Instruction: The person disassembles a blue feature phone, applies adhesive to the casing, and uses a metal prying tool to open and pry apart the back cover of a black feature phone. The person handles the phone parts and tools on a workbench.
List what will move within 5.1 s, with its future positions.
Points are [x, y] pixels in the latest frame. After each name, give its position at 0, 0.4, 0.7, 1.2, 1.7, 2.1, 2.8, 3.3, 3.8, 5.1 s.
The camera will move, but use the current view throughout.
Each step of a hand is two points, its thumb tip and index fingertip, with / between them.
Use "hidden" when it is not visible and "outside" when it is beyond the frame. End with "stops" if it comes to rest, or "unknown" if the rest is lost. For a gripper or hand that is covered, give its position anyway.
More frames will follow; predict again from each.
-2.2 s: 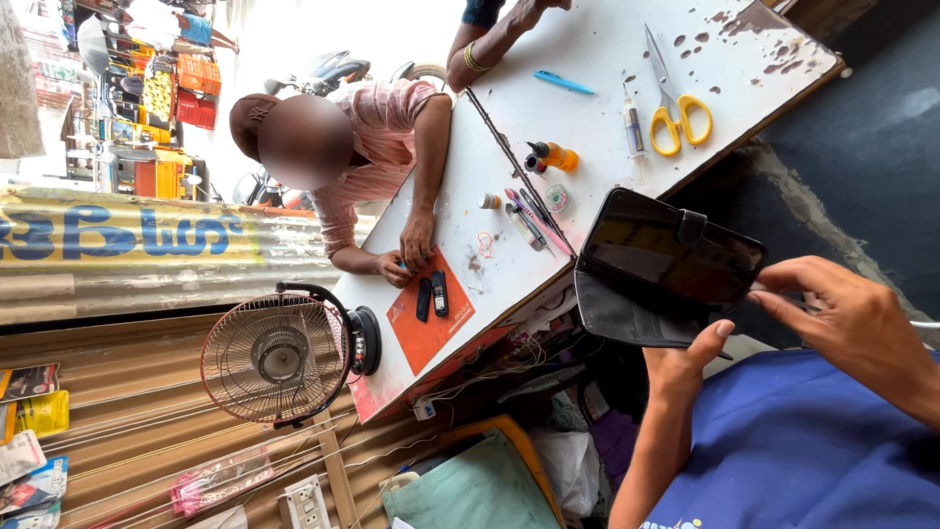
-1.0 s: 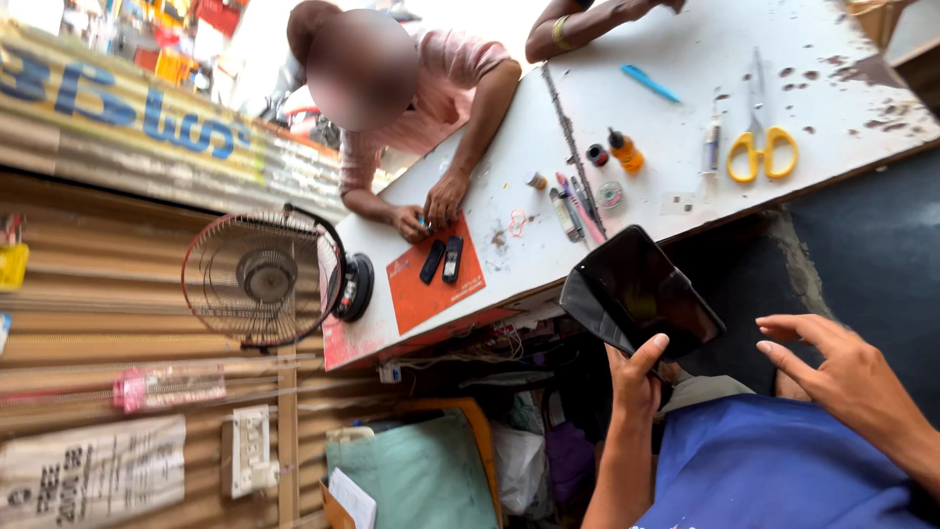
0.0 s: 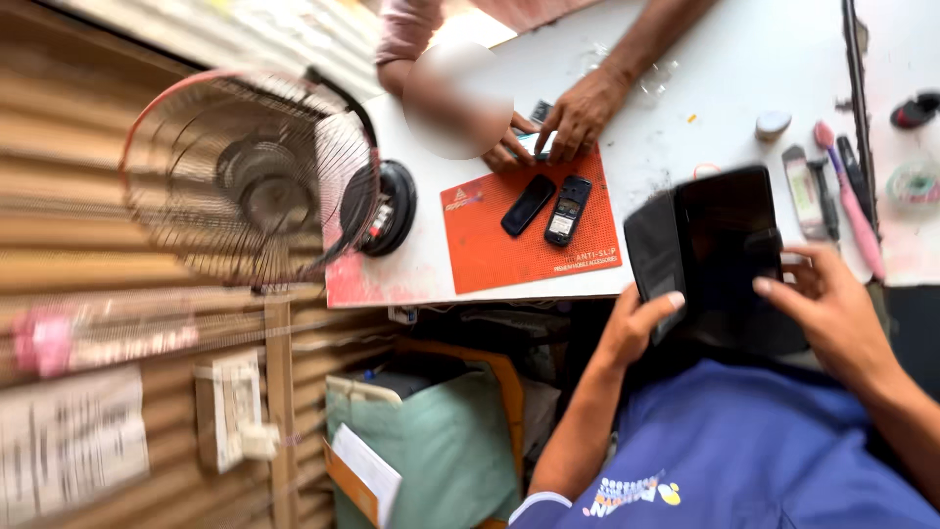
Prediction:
smartphone in black wallet case: [717, 262] [664, 205] [656, 187] [683, 203] [718, 226] [803, 221] stops
blue phone front casing with keypad: hidden hidden [570, 107] [570, 107] [570, 107] [570, 107] [559, 192] [536, 206] [554, 178] [555, 257]
blue phone back casing: hidden hidden hidden hidden hidden hidden [582, 201] [561, 212] [580, 186] [595, 268]
left hand: [676, 301]/[687, 279] [678, 225]/[674, 191] [725, 152]/[730, 126] [710, 175]/[721, 164] [684, 199]/[700, 187] [671, 235]/[676, 234] [580, 216]/[557, 179] [569, 219]/[543, 188] [589, 193]/[562, 155] [599, 293]/[571, 234]
right hand: [766, 289]/[775, 255] [752, 183]/[747, 175] [755, 187]/[798, 129] [762, 209]/[821, 117] [741, 213]/[780, 138] [701, 222]/[722, 185] [616, 235]/[594, 214] [600, 247]/[578, 219] [613, 222]/[594, 194] [611, 284]/[605, 258]

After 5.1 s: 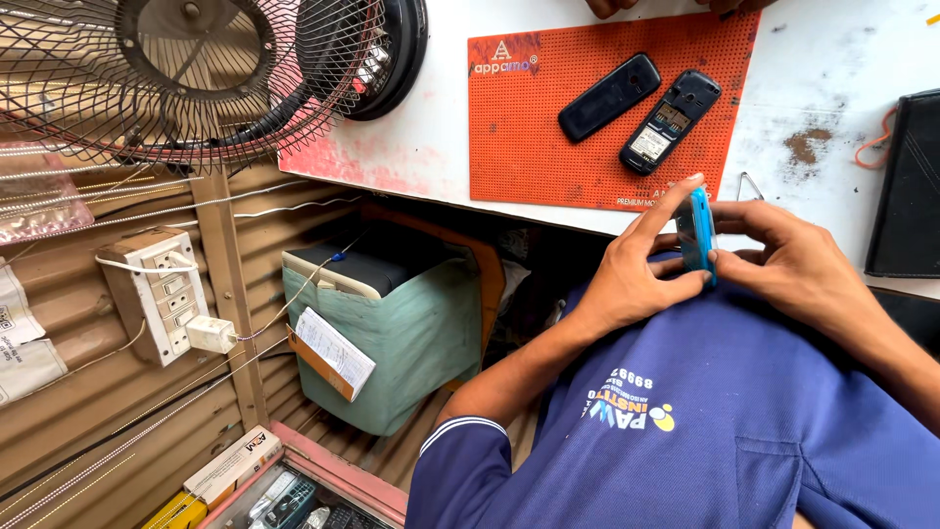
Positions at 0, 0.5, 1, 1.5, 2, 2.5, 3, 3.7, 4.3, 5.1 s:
blue phone front casing with keypad: [692, 235] [694, 230] [658, 190] [665, 181] [671, 170] [676, 176] [718, 192] [720, 215] [732, 222] [670, 198]
blue phone back casing: [703, 232] [707, 227] [657, 193] [664, 182] [672, 171] [676, 177] [735, 171] [743, 207] [751, 221] [670, 201]
left hand: [709, 279]/[693, 176] [713, 275]/[699, 170] [666, 218]/[633, 131] [677, 206]/[638, 121] [703, 211]/[635, 110] [707, 217]/[649, 112] [718, 235]/[704, 133] [691, 244]/[713, 163] [677, 235]/[721, 177] [677, 222]/[654, 154]
right hand: [714, 257]/[708, 210] [711, 226]/[706, 183] [717, 247]/[696, 204] [709, 235]/[701, 197] [721, 226]/[705, 185] [721, 230]/[713, 190] [752, 194]/[751, 151] [761, 224]/[735, 177] [763, 241]/[743, 196] [718, 268]/[699, 239]

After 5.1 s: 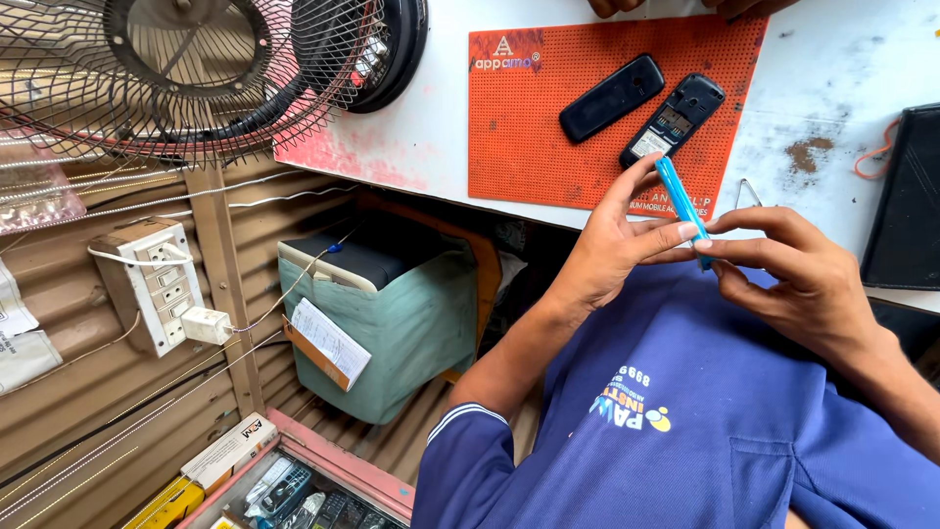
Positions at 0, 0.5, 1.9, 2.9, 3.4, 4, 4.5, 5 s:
blue phone front casing with keypad: [681, 206] [687, 226] [700, 242] [692, 234] [668, 196] [687, 172] [672, 161] [695, 167]
blue phone back casing: [679, 206] [697, 224] [708, 241] [712, 229] [753, 186] [719, 185] [826, 143] [879, 90]
left hand: [685, 228]/[663, 157] [700, 255]/[665, 169] [713, 250]/[701, 186] [698, 243]/[685, 170] [655, 193]/[658, 134] [660, 156]/[672, 115] [653, 147]/[652, 101] [682, 159]/[672, 118]
right hand: [724, 275]/[706, 245] [722, 278]/[720, 211] [718, 274]/[703, 189] [734, 264]/[732, 177] [773, 212]/[768, 149] [747, 227]/[737, 175] [831, 173]/[871, 115] [714, 182]/[719, 165]

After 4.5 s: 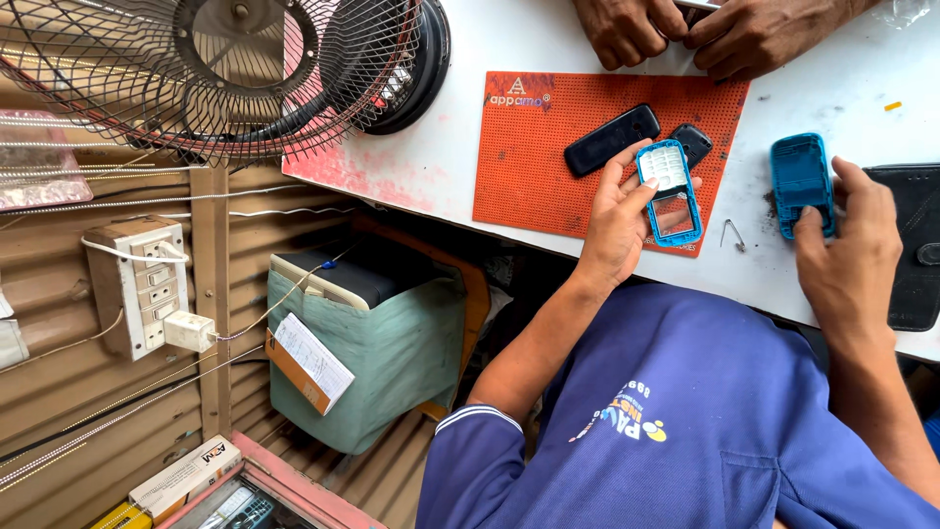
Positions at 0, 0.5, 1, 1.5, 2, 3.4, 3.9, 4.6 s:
blue phone front casing with keypad: [668, 193] [686, 199] [670, 194] [714, 191] [749, 224] [706, 120] [666, 181] [666, 181]
blue phone back casing: [802, 185] [761, 137] stops
left hand: [652, 179]/[651, 140] [678, 191]/[668, 155] [667, 180]/[655, 147] [732, 173]/[722, 133] [801, 252]/[808, 219] [827, 167]/[817, 144] [758, 345]/[762, 330] [896, 428]/[882, 407]
right hand: [809, 209]/[840, 159] [707, 212]/[712, 197] [748, 208]/[760, 206] [786, 250]/[800, 214] outside unknown

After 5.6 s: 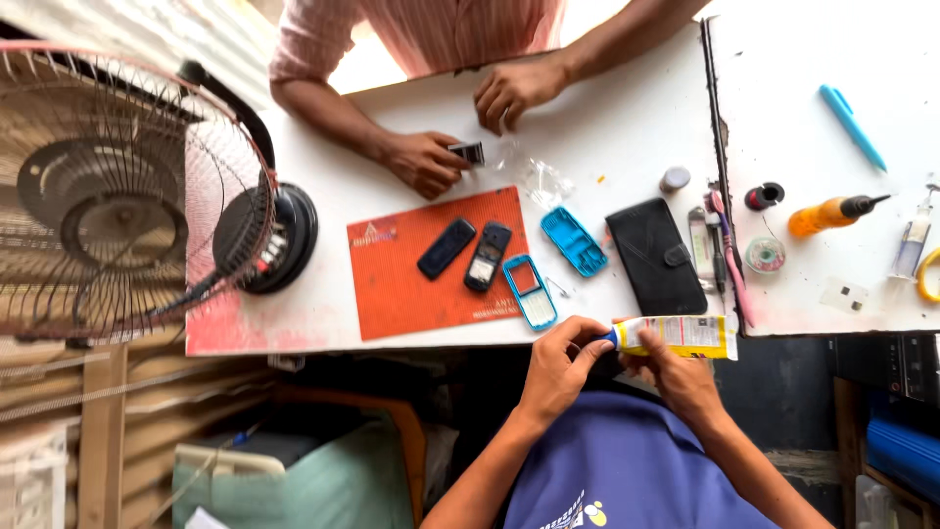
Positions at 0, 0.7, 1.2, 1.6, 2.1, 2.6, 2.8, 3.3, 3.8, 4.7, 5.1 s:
blue phone front casing with keypad: [530, 291] [530, 291] [530, 291] [530, 291] [530, 291] [530, 291] [530, 291] [530, 291] [530, 291] [549, 283] [551, 288]
yellow glue tube: [673, 336] [613, 324] [675, 306] [702, 272] [734, 264] [772, 219] [783, 202] [769, 201] [742, 212] [700, 233] [698, 238]
small blue glue cap: [607, 338] [549, 294] [592, 282] [599, 261] [585, 224] [599, 190] stops
left hand: [609, 341]/[606, 332] [552, 269]/[555, 313] [590, 261]/[582, 316] [611, 267]/[609, 259] [594, 235]/[590, 212] [558, 221]/[552, 212] [557, 218]/[550, 214] [543, 207]/[536, 209] [540, 236]/[536, 228] [544, 266]/[523, 247] [538, 261]/[527, 252]
right hand: [647, 328]/[622, 325] [575, 305]/[570, 276] [640, 291]/[619, 266] [653, 261]/[641, 254] [702, 250]/[684, 250] [788, 214]/[747, 212] [809, 191]/[760, 186] [785, 186]/[734, 179] [751, 191]/[702, 191] [682, 236]/[664, 233] [672, 239]/[656, 235]

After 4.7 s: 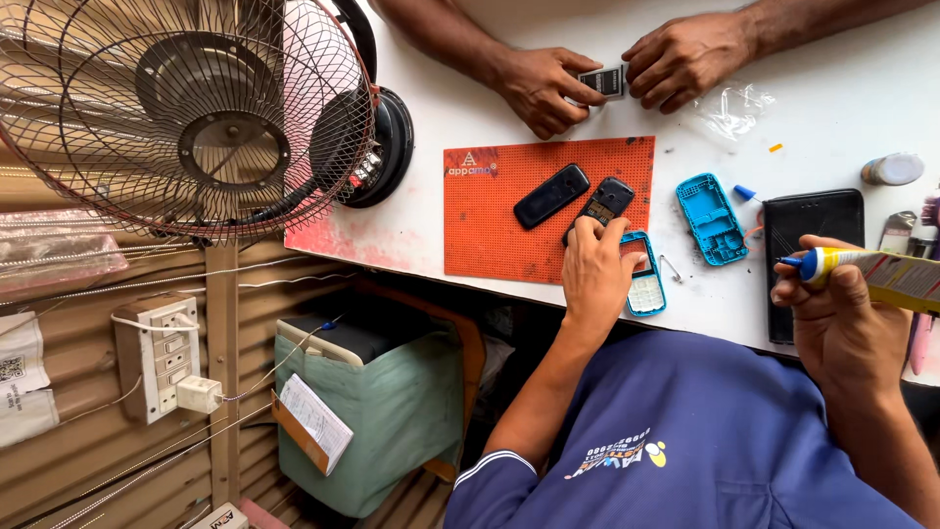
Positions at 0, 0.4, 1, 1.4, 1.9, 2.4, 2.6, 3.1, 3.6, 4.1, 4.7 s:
blue phone front casing with keypad: [640, 275] [643, 283] [698, 324] [699, 324] [700, 327] [701, 326] [701, 326] [699, 321] [672, 274] [668, 260] [668, 260]
yellow glue tube: [874, 276] [871, 283] [813, 331] [803, 335] [796, 336] [803, 334] [786, 350] [881, 264] outside outside outside
small blue glue cap: [743, 193] [743, 193] [743, 193] [743, 193] [743, 193] [743, 193] [743, 193] [743, 193] [743, 193] [759, 188] [813, 256]
left hand: [643, 257]/[623, 231] [638, 252]/[628, 240] [706, 290]/[702, 264] [707, 293]/[707, 268] [708, 296]/[710, 269] [710, 294]/[710, 269] [708, 292]/[708, 268] [698, 289]/[698, 265] [669, 238]/[668, 218] [754, 198]/[757, 184] [796, 268]/[803, 250]
right hand: [849, 276]/[817, 259] [833, 277]/[806, 260] [743, 299]/[744, 263] [735, 299]/[735, 261] [731, 300]/[733, 264] [733, 300]/[736, 262] [736, 314]/[731, 271] [880, 263]/[840, 261] outside outside/[911, 263] [927, 269]/[884, 261]

